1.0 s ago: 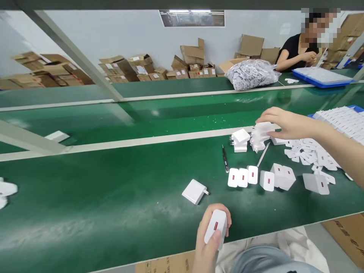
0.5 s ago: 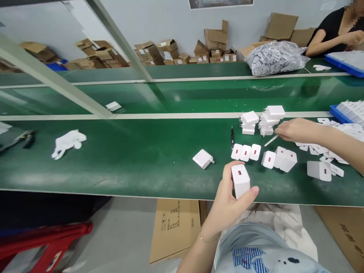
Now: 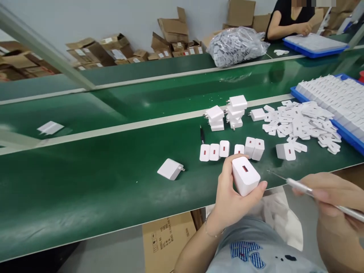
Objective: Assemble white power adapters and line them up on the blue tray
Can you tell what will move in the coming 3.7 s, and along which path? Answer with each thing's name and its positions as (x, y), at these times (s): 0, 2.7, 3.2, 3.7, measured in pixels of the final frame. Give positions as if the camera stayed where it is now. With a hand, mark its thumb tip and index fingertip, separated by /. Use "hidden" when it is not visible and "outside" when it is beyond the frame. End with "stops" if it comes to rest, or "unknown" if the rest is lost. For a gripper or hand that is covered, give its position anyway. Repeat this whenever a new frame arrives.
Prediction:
silver craft knife: (321, 198) (300, 223) stops
left hand: (264, 182)/(249, 161) (250, 185)/(242, 162) stops
right hand: (314, 202)/(307, 196) (279, 203)/(260, 203) stops

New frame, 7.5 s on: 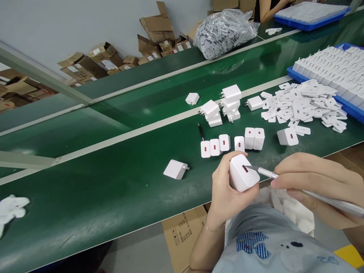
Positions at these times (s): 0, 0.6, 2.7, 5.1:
white power adapter: (243, 172) (244, 172) (175, 166) (243, 174)
silver craft knife: (310, 193) (312, 179) (255, 64) (308, 201)
white power adapter: (192, 99) (192, 99) (246, 73) (256, 93)
white adapter cover plate: (245, 169) (246, 169) (193, 172) (240, 165)
left hand: (253, 180)/(248, 158) (251, 181)/(248, 159) (181, 170)/(177, 155) (261, 170)/(255, 160)
right hand: (288, 188)/(273, 191) (288, 181)/(270, 187) (245, 75)/(245, 66) (278, 184)/(267, 182)

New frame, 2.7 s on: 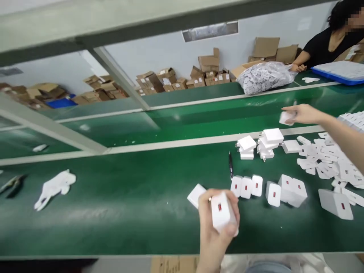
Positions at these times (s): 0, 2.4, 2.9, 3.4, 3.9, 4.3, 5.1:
white power adapter: (223, 212) (297, 252) (298, 246) outside outside (260, 266) (289, 235)
silver craft knife: (295, 111) hidden outside (239, 229) (233, 205) stops
white power adapter: (287, 118) (296, 138) stops
white adapter cover plate: (220, 208) (263, 208) (175, 261) stops
white adapter cover plate: hidden hidden hidden hidden hidden (308, 164) (316, 238)
left hand: (232, 223)/(223, 197) (330, 263)/(310, 235) (327, 265)/(307, 236) outside outside/(194, 269) outside/(269, 246) (299, 240)/(296, 222)
right hand: (284, 118)/(284, 109) outside (350, 253)/(347, 246) (260, 219)/(252, 221) (273, 240)/(263, 220) (300, 165)/(301, 162) (315, 226)/(315, 220)

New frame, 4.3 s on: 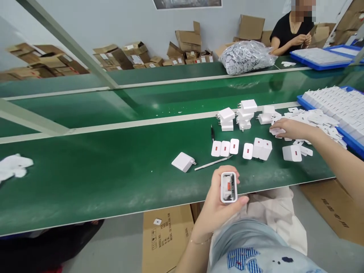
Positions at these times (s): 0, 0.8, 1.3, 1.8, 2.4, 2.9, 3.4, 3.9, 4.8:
white power adapter: (229, 187) (252, 168) (244, 167) (247, 169) (264, 164) (282, 173) (271, 162) (284, 139) (301, 130)
white adapter cover plate: (277, 131) (264, 155) (245, 166) (248, 167) hidden hidden hidden (285, 140) hidden
left hand: (245, 197)/(236, 175) (259, 171)/(257, 157) (257, 174)/(245, 153) (258, 179)/(248, 150) (272, 180)/(250, 148) (287, 196)/(270, 158) (281, 173)/(267, 161) (220, 147)/(217, 143) (273, 163)/(267, 144)
right hand: (271, 132)/(272, 130) (265, 150)/(264, 142) (256, 182)/(240, 175) (274, 182)/(269, 154) (266, 173)/(254, 145) (283, 193)/(268, 179) (274, 162)/(265, 167) (278, 126)/(273, 134) (294, 133)/(299, 123)

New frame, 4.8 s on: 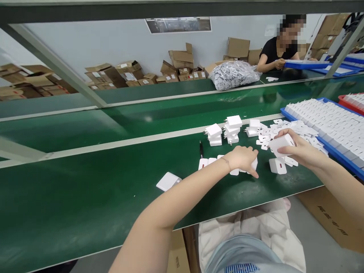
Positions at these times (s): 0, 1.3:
pair of white power adapters: (249, 164) (275, 206)
left hand: (260, 178)/(255, 158) (287, 239)/(283, 180)
right hand: (275, 148)/(280, 137) (290, 220)/(250, 182)

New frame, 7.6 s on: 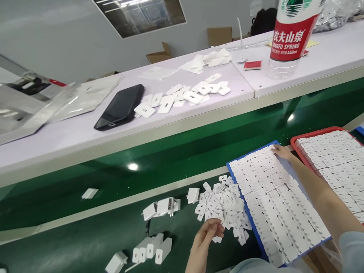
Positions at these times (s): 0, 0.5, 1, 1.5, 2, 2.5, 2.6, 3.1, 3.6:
row of white power adapters: (152, 249) (152, 249) (152, 249) (154, 253) (156, 250) (150, 250) (146, 250) (225, 225) (305, 166)
white power adapter: hidden hidden (192, 255) (194, 257) (175, 251) (169, 247) (168, 247) (244, 238) (318, 182)
left hand: (217, 220)/(222, 223) (193, 243)/(201, 242) outside (149, 261)/(147, 242) (148, 246)/(152, 239) (145, 250)/(145, 241) (138, 252)/(141, 236) (210, 215)/(221, 199) (298, 165)/(312, 156)

